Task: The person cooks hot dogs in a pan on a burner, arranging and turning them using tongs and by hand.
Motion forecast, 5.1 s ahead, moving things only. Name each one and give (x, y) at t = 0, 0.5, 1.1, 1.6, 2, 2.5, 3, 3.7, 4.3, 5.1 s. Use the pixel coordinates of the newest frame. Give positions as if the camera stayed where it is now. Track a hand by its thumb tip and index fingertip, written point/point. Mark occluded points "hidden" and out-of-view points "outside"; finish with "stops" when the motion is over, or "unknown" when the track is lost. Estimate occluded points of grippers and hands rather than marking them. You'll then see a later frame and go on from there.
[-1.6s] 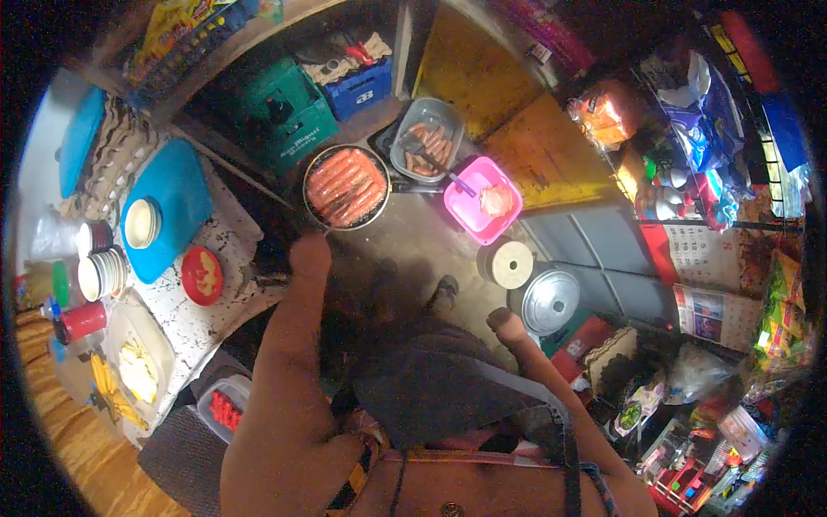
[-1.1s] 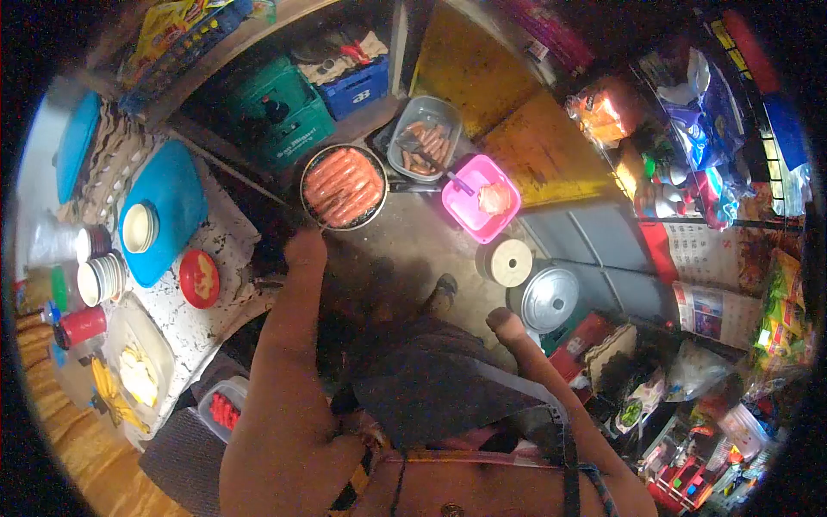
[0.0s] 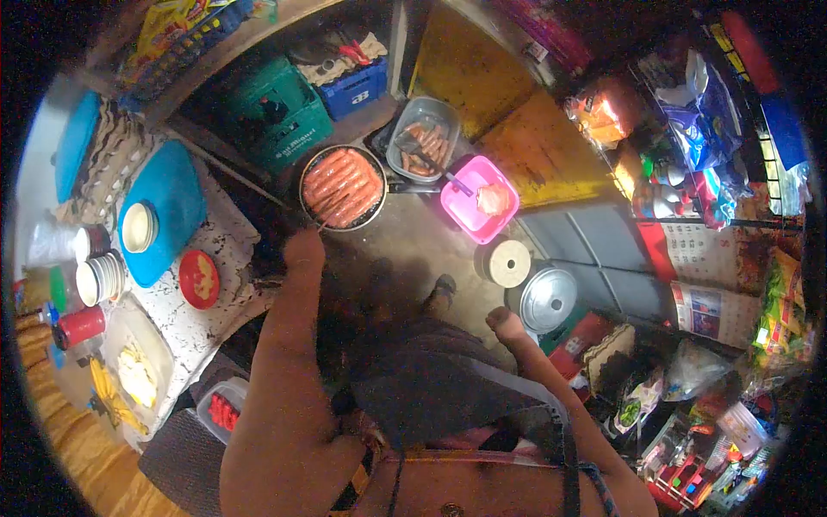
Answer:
metal tongs with red grips: (326, 213) (330, 230) (338, 217) (329, 228) (320, 232) (324, 229) (319, 233) stops
left hand: (312, 237)/(310, 235) (317, 251)/(316, 252) (330, 234)/(331, 237) (327, 251)/(322, 252) (329, 260)/(319, 261) (339, 254)/(335, 258) (331, 266)/(324, 263) (333, 270)/(323, 269) (334, 269)/(328, 274) (331, 265)/(326, 263)

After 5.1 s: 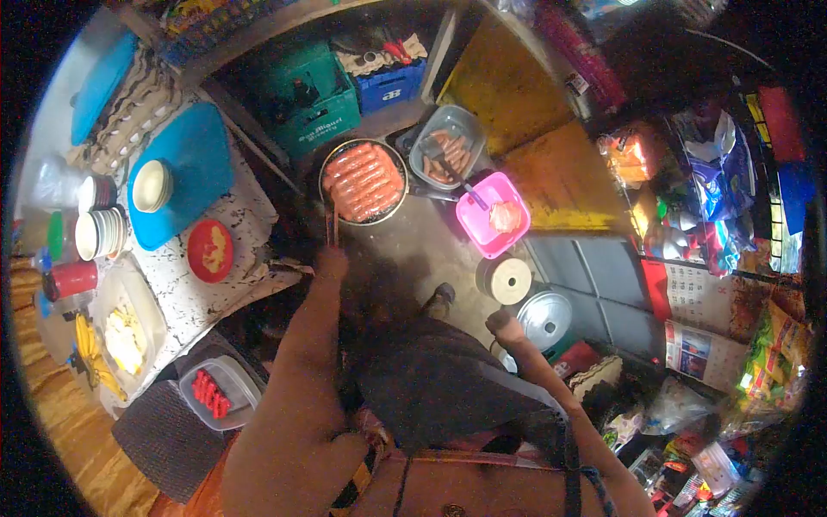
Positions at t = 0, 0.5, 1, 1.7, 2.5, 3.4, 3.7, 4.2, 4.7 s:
metal tongs with red grips: (332, 225) (331, 232) (347, 215) (340, 210) (333, 225) (385, 214) (394, 207) (400, 198) (401, 209)
pink hot dog: (340, 202) (340, 202) (354, 187) (343, 192) (337, 199) stops
left hand: (342, 258)/(336, 255) (335, 261)/(326, 253) (342, 251)/(338, 248) (330, 246)/(326, 241) (339, 255)/(330, 250) (383, 250)/(377, 241) (402, 241)/(394, 233) (411, 224)/(406, 226) (409, 237)/(406, 239)
right hand: (489, 327)/(490, 325) (486, 322)/(487, 322) (483, 323)/(485, 323) (482, 325)/(485, 323) (487, 320)/(489, 322) (497, 321)/(500, 313) (507, 325)/(509, 322) (516, 329)/(515, 329) (518, 328)/(520, 325)

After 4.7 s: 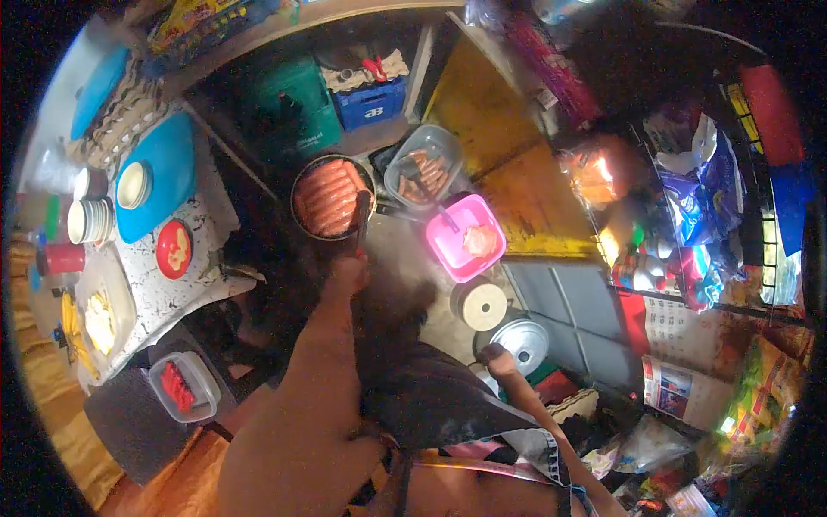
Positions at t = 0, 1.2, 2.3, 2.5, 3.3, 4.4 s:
metal tongs with red grips: (360, 226) (353, 239) (339, 230) (313, 224) (263, 247) (75, 399)
left hand: (366, 255)/(363, 257) (352, 255)/(360, 259) (340, 252)/(346, 261) (324, 260)/(322, 266) (307, 272)/(299, 262) (115, 377)/(108, 379)
right hand: (476, 356)/(480, 352) (475, 346)/(477, 347) (460, 340)/(463, 337) (466, 328)/(468, 324) (453, 311)/(453, 310) (461, 295)/(464, 294)

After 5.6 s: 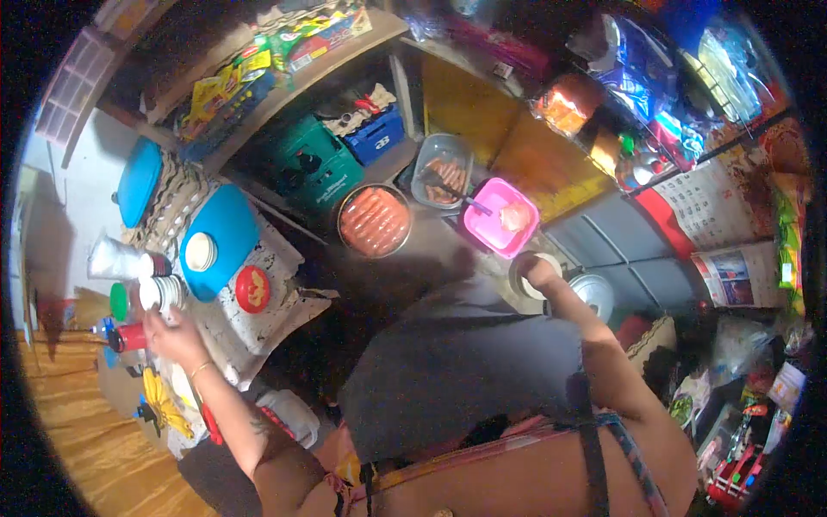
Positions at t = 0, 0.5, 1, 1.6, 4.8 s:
left hand: (172, 306)/(157, 303) (411, 264)/(412, 247) (427, 289)/(427, 275) (507, 306)/(500, 294) unknown
right hand: (522, 269)/(521, 264) (534, 316)/(537, 311) (535, 383)/(536, 387) (544, 423)/(546, 422) (506, 434)/(505, 434)

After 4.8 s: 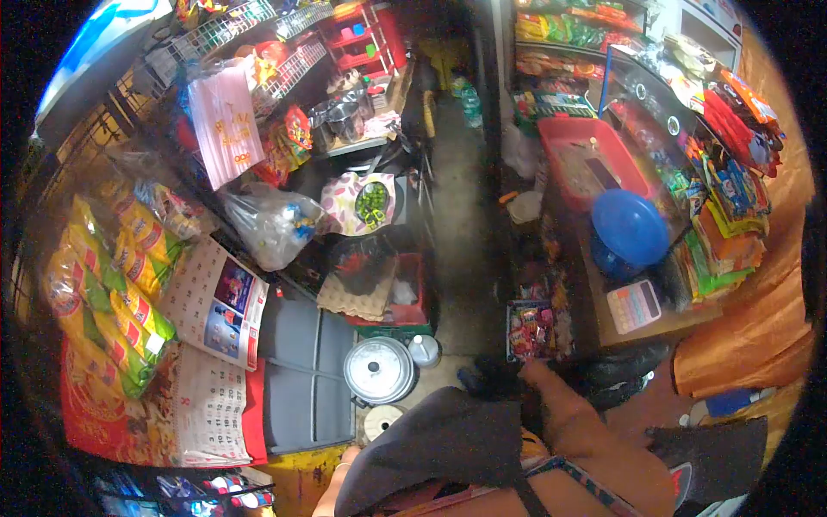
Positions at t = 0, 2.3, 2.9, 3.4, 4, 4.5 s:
right hand: (523, 376)/(524, 372) (512, 366)/(515, 357) (512, 369)/(511, 364) (476, 388)/(475, 381) (402, 396)/(401, 392) (362, 400)/(359, 398)

